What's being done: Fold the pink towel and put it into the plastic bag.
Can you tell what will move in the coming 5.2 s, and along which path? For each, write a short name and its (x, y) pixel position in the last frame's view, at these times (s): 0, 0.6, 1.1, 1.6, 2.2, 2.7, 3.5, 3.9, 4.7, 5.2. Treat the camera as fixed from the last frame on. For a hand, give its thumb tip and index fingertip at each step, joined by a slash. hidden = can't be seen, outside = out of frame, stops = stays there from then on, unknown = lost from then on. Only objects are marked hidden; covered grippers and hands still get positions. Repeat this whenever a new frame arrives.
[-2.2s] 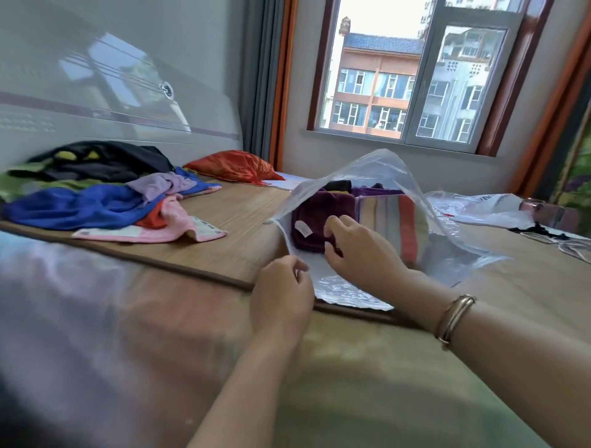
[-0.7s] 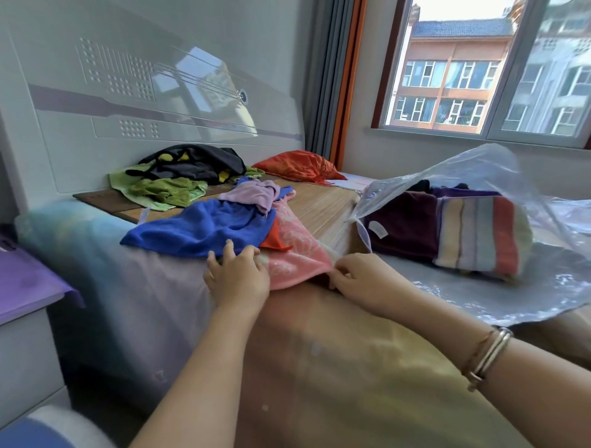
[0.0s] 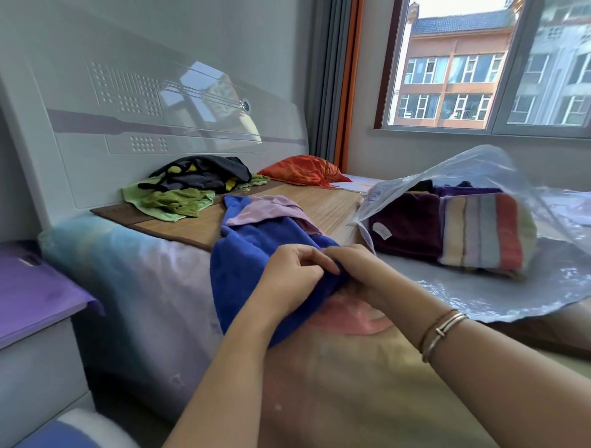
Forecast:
small pink paw-print towel: (270, 211) (263, 210) (355, 229) outside outside (582, 443) (565, 445) outside outside outside
blue towel: (254, 263) (271, 273) (267, 269) stops
red towel: (308, 258) (346, 277) (346, 277) hidden hidden hidden hidden hidden hidden hidden
pink and white patterned towel: (342, 312) outside stops
left hand: (310, 271)/(338, 271) (288, 263)/(295, 251) (325, 244)/(314, 226) (531, 346)/(487, 282) (467, 278)/(467, 285) (461, 308)/(466, 319) (510, 287)/(517, 302) (555, 292)/outside (534, 291)/(546, 308) (466, 247)/(479, 248)
right hand: (316, 252)/(314, 259) (297, 220)/(296, 228) (397, 217)/(384, 202) outside outside outside (550, 324)/(563, 324) (561, 291)/(583, 307) outside outside/(562, 365)

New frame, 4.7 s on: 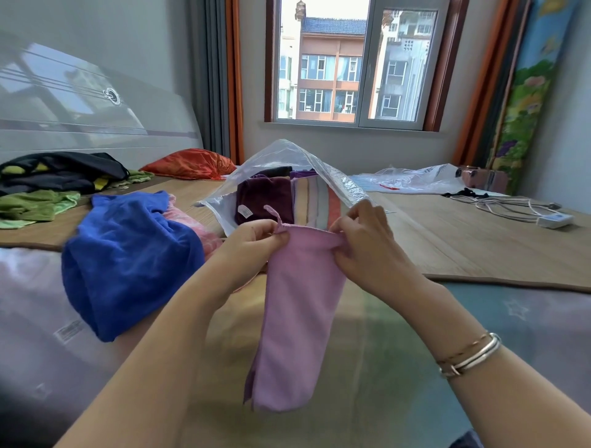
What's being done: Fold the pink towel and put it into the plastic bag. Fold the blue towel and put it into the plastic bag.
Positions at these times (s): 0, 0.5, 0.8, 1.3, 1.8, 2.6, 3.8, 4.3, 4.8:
small pink paw-print towel: (297, 314) (301, 299) (323, 274) (291, 267) (258, 214) (257, 192) (250, 197) stops
blue towel: (129, 259) (129, 259) (129, 259) (129, 259) (129, 259) (129, 259) (129, 259) (129, 253) (122, 241)
clear plastic storage bag: (286, 189) (286, 189) (286, 189) (286, 189) (286, 189) (271, 192) (288, 198) stops
left hand: (287, 231)/(295, 240) (253, 209)/(266, 210) (304, 232)/(266, 227) (270, 251)/(276, 211) (227, 203)/(196, 188) (218, 196)/(214, 208) (178, 270)/(158, 260) (171, 291)/(154, 262) (144, 239)/(147, 233)
right hand: (344, 246)/(334, 232) (323, 277)/(309, 274) (341, 221)/(324, 222) (316, 265)/(309, 234) (278, 190)/(280, 188) (245, 217)/(243, 189) (218, 249)/(219, 253) (188, 264)/(186, 270) (180, 270)/(194, 230)

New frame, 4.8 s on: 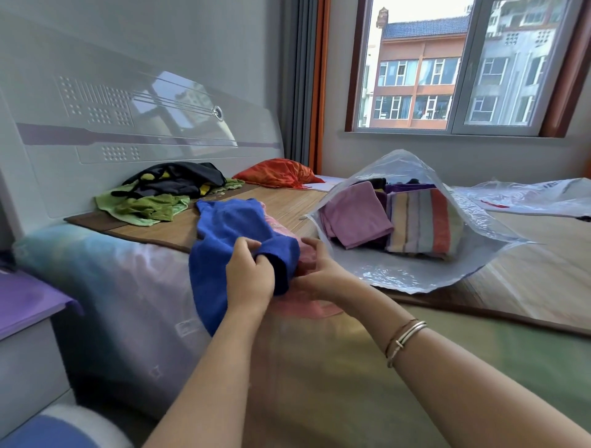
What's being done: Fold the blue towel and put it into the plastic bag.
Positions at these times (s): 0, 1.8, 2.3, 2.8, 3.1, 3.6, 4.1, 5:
blue towel: (235, 249) (233, 253) (243, 246) (268, 248) (316, 246) (408, 288) (401, 308) (468, 380)
red towel: hidden (274, 246) (261, 242) (244, 237) stops
left hand: (258, 250)/(262, 245) (233, 276)/(234, 266) (251, 218)/(258, 237) (312, 280)/(323, 252) (319, 313)/(319, 251) (344, 252)/(307, 223) (368, 239)/(343, 202) (371, 246)/(373, 236)
right hand: (286, 284)/(298, 243) (278, 252)/(278, 219) (289, 248)/(288, 247) (299, 216)/(301, 220) (364, 156)/(358, 171) (467, 189)/(471, 206) (453, 231)/(435, 237) outside

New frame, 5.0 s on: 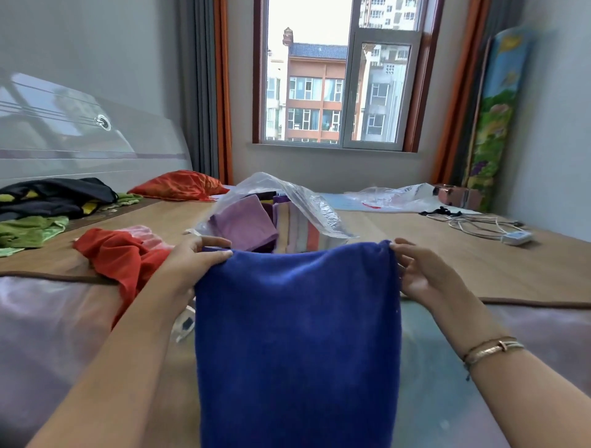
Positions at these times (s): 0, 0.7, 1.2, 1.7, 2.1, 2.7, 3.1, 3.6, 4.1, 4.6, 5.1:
blue towel: (298, 342) (295, 350) (286, 347) (295, 329) (298, 338) (294, 342) (294, 340) (283, 328) (274, 319) (299, 304) (304, 293)
left hand: (231, 254)/(230, 245) (223, 281)/(228, 251) (211, 271)/(214, 252) (215, 252)/(212, 232) (216, 282)/(223, 259) (327, 329)/(336, 310) (330, 350)/(341, 320) (375, 340)/(355, 308) (314, 317)/(330, 311) (266, 343)/(273, 333) (229, 252)/(234, 247)
right hand: (386, 246)/(394, 240) (394, 265)/(402, 258) (382, 277)/(380, 273) (381, 244)/(384, 229) (368, 278)/(373, 260) (371, 354)/(399, 370) (365, 403)/(368, 382) (369, 315)/(366, 310) (325, 302)/(337, 292) (364, 276)/(365, 284) (371, 262)/(373, 271)

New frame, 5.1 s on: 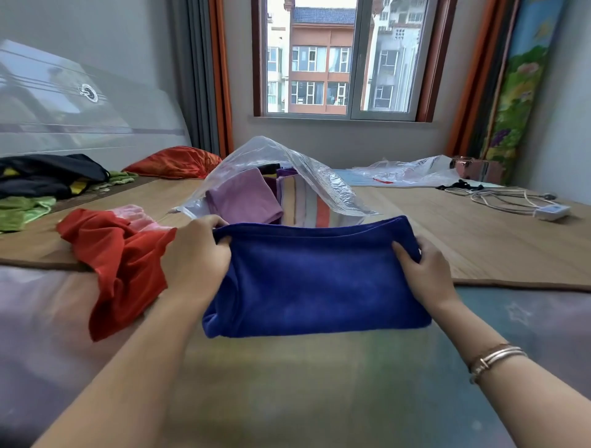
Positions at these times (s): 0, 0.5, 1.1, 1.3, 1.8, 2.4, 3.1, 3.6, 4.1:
blue towel: (316, 280) (317, 284) (326, 290) (324, 285) (326, 301) (320, 305) (309, 313) (251, 322) (259, 320)
left hand: (224, 232)/(230, 227) (249, 245)/(210, 240) (210, 287)/(217, 296) (212, 266)/(225, 265) (244, 315)/(226, 331) (226, 340)/(219, 335) (224, 335)/(233, 331) (198, 360)/(211, 356) (246, 299)/(241, 314)
right hand: (395, 242)/(397, 252) (384, 252)/(399, 261) (411, 256)/(417, 265) (408, 262)/(415, 271) (406, 268)/(417, 274) (406, 269)/(415, 273) (357, 245)/(374, 239) (236, 268)/(249, 261) (282, 267)/(269, 261)

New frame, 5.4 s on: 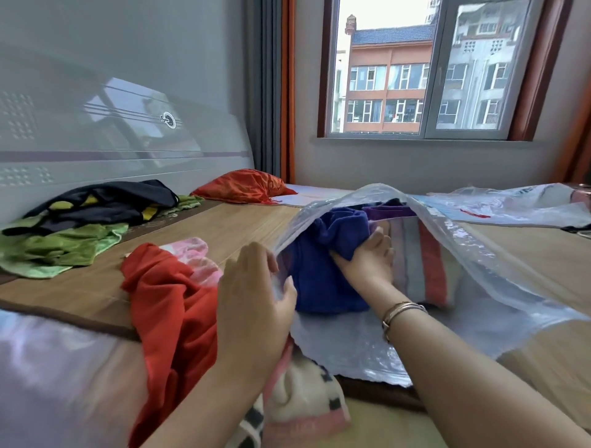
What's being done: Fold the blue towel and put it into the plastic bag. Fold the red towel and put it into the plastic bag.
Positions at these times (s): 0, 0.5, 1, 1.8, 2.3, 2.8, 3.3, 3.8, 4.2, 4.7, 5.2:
blue towel: (325, 261) (323, 251) (325, 238) (333, 258) stops
red towel: (174, 323) (174, 323) (174, 323) (177, 335) (320, 382) outside outside outside outside outside outside
clear plastic storage bag: (411, 282) (398, 277) (384, 268) (432, 304) stops
left hand: (290, 277)/(277, 270) (282, 277)/(286, 300) (276, 279)/(277, 301) (240, 379)/(232, 399) (304, 410)/(278, 414) (386, 433)/(357, 416) outside outside (430, 375)/(460, 378) outside outside
right hand: (329, 250)/(377, 232) (309, 289)/(307, 229) (307, 266)/(308, 219) (278, 367)/(274, 426) (452, 347)/(446, 356) outside outside/(582, 403) (568, 390)/(506, 384) outside outside outside

